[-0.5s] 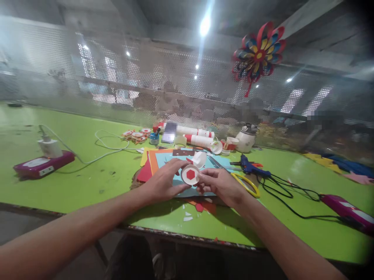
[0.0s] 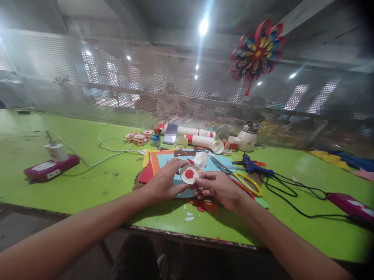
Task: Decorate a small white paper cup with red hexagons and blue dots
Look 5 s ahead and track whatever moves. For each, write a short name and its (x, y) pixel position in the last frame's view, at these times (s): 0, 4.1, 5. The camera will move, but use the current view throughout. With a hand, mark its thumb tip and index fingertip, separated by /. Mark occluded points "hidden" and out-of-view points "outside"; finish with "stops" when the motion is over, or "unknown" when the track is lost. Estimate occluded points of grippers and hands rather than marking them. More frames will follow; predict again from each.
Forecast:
left hand: (190, 184)/(192, 166) (193, 185)/(192, 174) (188, 185)/(192, 174)
right hand: (194, 180)/(196, 184) outside (251, 140)/(252, 142)

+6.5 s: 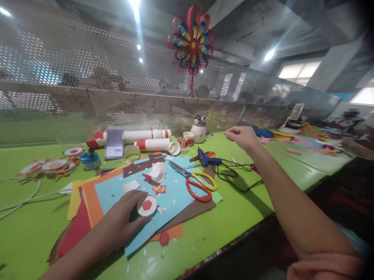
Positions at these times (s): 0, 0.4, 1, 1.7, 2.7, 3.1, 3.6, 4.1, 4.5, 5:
small white paper cup base with red hexagon: (147, 206) (148, 207) (148, 207) (148, 208) (147, 208) (149, 208) (148, 208) (149, 210) (150, 211) (151, 212)
left hand: (150, 213)/(151, 199) (148, 215)/(152, 198) (150, 214)/(149, 193) (149, 215)/(150, 198) (148, 214)/(151, 199) (149, 216)/(151, 201) (150, 215)/(152, 201) (153, 221)/(150, 207) (151, 224)/(151, 209) (154, 220)/(152, 211)
right hand: (225, 132)/(227, 134) (213, 133)/(213, 137) (204, 144)/(205, 147) (208, 144)/(209, 143) (203, 147)/(204, 150) (202, 148)/(204, 152) (202, 147)/(204, 153) (198, 152)/(199, 154) (215, 139)/(216, 141) (249, 120)/(243, 128)

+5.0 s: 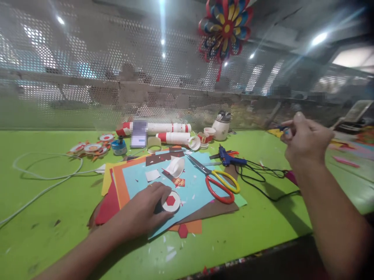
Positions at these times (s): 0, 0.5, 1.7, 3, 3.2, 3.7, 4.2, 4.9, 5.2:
small white paper cup base with red hexagon: (171, 201) (171, 201) (169, 194) (172, 199) stops
silver translucent pen: (212, 164) (212, 164) hidden (201, 184) (201, 179) (207, 185) (208, 196) stops
left hand: (173, 210)/(171, 200) (172, 209)/(173, 198) (173, 200)/(171, 188) (176, 212)/(174, 189) (178, 211)/(173, 193) (174, 211)/(173, 199) stops
right hand: (295, 114)/(284, 124) (282, 123)/(276, 129) (205, 168)/(203, 161) (192, 175)/(194, 177) (194, 178)/(187, 180) (187, 192)/(189, 196) (185, 201)/(184, 205) stops

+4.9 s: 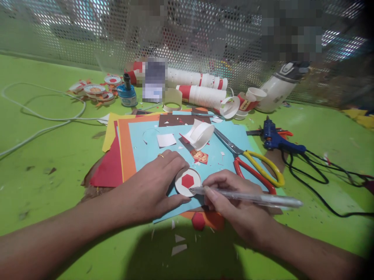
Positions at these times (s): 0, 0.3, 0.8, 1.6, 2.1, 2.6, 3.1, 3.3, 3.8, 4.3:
right hand: (204, 188)/(204, 191) (204, 187)/(204, 192) (207, 189)/(206, 194) (204, 189)/(204, 195) (207, 191)/(206, 201) (204, 189)/(204, 195) (208, 191)/(208, 200) (208, 193)/(209, 202) stops

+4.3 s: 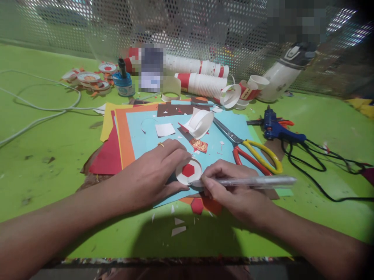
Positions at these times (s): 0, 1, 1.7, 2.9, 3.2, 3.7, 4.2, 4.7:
small white paper cup base with red hexagon: (188, 171) (191, 171) (196, 166) (188, 162) (183, 165) stops
silver translucent pen: (242, 182) (285, 164) (253, 174) (251, 171) (261, 169) (232, 155) (236, 166) (236, 170)
left hand: (190, 183)/(188, 166) (188, 182)/(195, 160) (195, 182)/(203, 153) (187, 174)/(193, 141) (181, 176)/(191, 156) (184, 177)/(191, 156) (185, 177)/(193, 139) (186, 176)/(196, 139)
right hand: (205, 180)/(206, 189) (234, 145)/(224, 146) (209, 165)/(210, 155) (216, 155)/(212, 154) (228, 151)/(210, 163) (207, 166)/(202, 164) (203, 163)/(201, 170) (201, 167)/(201, 175)

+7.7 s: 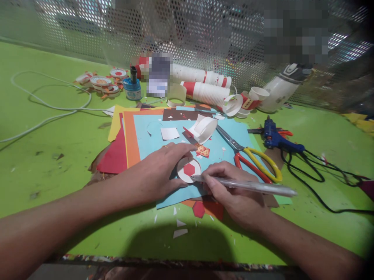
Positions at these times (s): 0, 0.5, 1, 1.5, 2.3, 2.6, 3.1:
silver translucent pen: (244, 185) (244, 186) (246, 185) (246, 185) (246, 183) (245, 184) (237, 175)

